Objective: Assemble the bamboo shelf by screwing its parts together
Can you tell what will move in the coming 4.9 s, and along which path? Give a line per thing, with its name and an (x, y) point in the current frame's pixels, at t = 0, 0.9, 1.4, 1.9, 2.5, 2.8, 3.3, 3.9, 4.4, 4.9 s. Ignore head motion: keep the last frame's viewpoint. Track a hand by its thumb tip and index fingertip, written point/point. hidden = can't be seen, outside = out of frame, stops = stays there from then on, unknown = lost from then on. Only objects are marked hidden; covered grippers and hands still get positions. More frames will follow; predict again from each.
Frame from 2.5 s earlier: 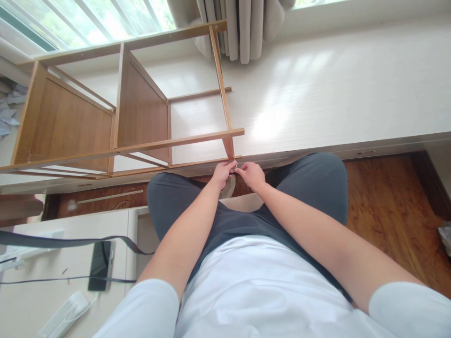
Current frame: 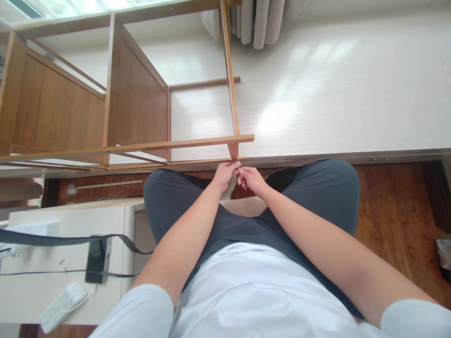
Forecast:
right hand: (238, 170)/(236, 175) (237, 173)/(245, 176) (238, 173)/(245, 176) (238, 172)/(244, 175) (239, 172)/(243, 175) (239, 171)/(243, 176) (237, 169)/(244, 175) (238, 169)/(245, 175) (237, 169)/(239, 175) (236, 167)/(238, 175)

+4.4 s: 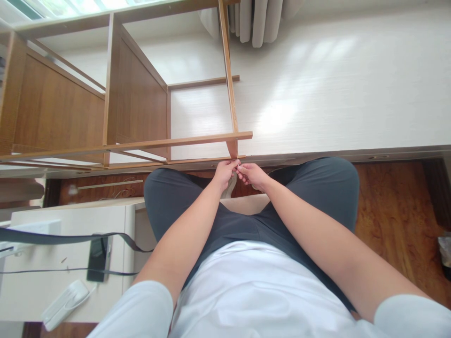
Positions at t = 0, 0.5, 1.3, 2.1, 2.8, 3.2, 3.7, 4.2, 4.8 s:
three-tier bamboo shelf: (133, 96) (133, 96) (133, 96) (129, 106) (127, 110) (125, 111) (121, 114) (124, 122) (129, 119)
small metal hex key: (238, 169) (237, 168) (234, 172) (233, 174) (232, 172) (236, 172) (236, 175) stops
left hand: (241, 159)/(240, 165) (241, 159)/(240, 164) (229, 163)/(228, 164) (233, 151)/(232, 152) (234, 156)/(233, 157) (230, 153)/(225, 152) (230, 164)/(222, 156) (153, 144)/(157, 148) (136, 155)/(132, 167)
right hand: (236, 167)/(238, 173) (235, 166)/(237, 173) (236, 176)/(238, 182) (233, 175)/(235, 182) (234, 175)/(235, 181) (239, 176)/(241, 183) stops

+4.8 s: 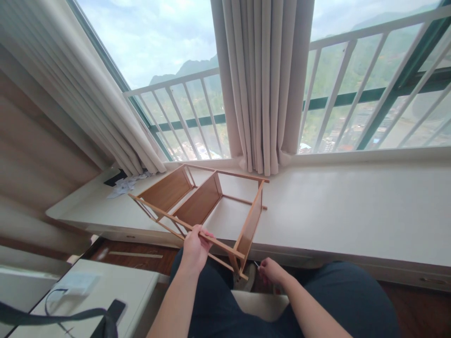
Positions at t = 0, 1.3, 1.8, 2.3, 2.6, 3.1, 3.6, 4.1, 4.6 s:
three-tier bamboo shelf: (202, 207) (200, 210) (195, 211) (204, 214) (215, 212) (217, 212) (221, 214) (226, 222) (216, 159)
small metal hex key: (257, 266) (259, 250) (255, 245) hidden hidden hidden hidden hidden hidden
left hand: (203, 226)/(200, 231) (169, 215)/(163, 221) (158, 220)/(153, 222) (163, 218)/(162, 219) (171, 211)/(175, 210) (161, 267)/(165, 264) (166, 297)/(172, 282) (155, 274)/(161, 261) (119, 180)/(142, 182)
right hand: (260, 269)/(261, 276) (258, 253)/(261, 261) (258, 246)/(255, 249) (253, 241)/(248, 246) (259, 251)/(257, 261) (258, 258)/(259, 266) (260, 270)/(261, 278) (272, 264)/(271, 264) (286, 143)/(292, 153)

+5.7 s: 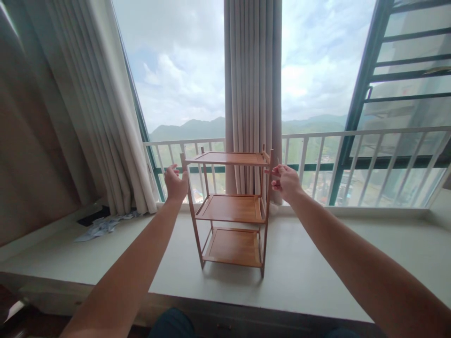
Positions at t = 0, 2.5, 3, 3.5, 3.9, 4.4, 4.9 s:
small metal hex key: (268, 172) hidden hidden (285, 237) (282, 199) (288, 160) (277, 155)
small metal screw: hidden hidden hidden (289, 188) (303, 147) (297, 108) (281, 124)
left hand: (185, 173)/(178, 168) outside unknown

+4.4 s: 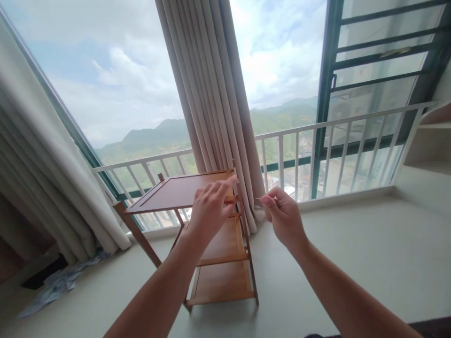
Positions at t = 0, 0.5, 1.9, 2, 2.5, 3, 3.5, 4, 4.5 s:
small metal hex key: (266, 200) (252, 188) (247, 186) (248, 188) (247, 187) (246, 192) (244, 197) stops
small metal screw: (257, 199) (242, 188) (241, 186) (241, 187) (240, 187) hidden hidden hidden hidden
right hand: (263, 196)/(268, 205) (247, 183)/(251, 194) (246, 181)/(248, 193) (247, 182)/(249, 194) (243, 182)/(247, 194) unknown

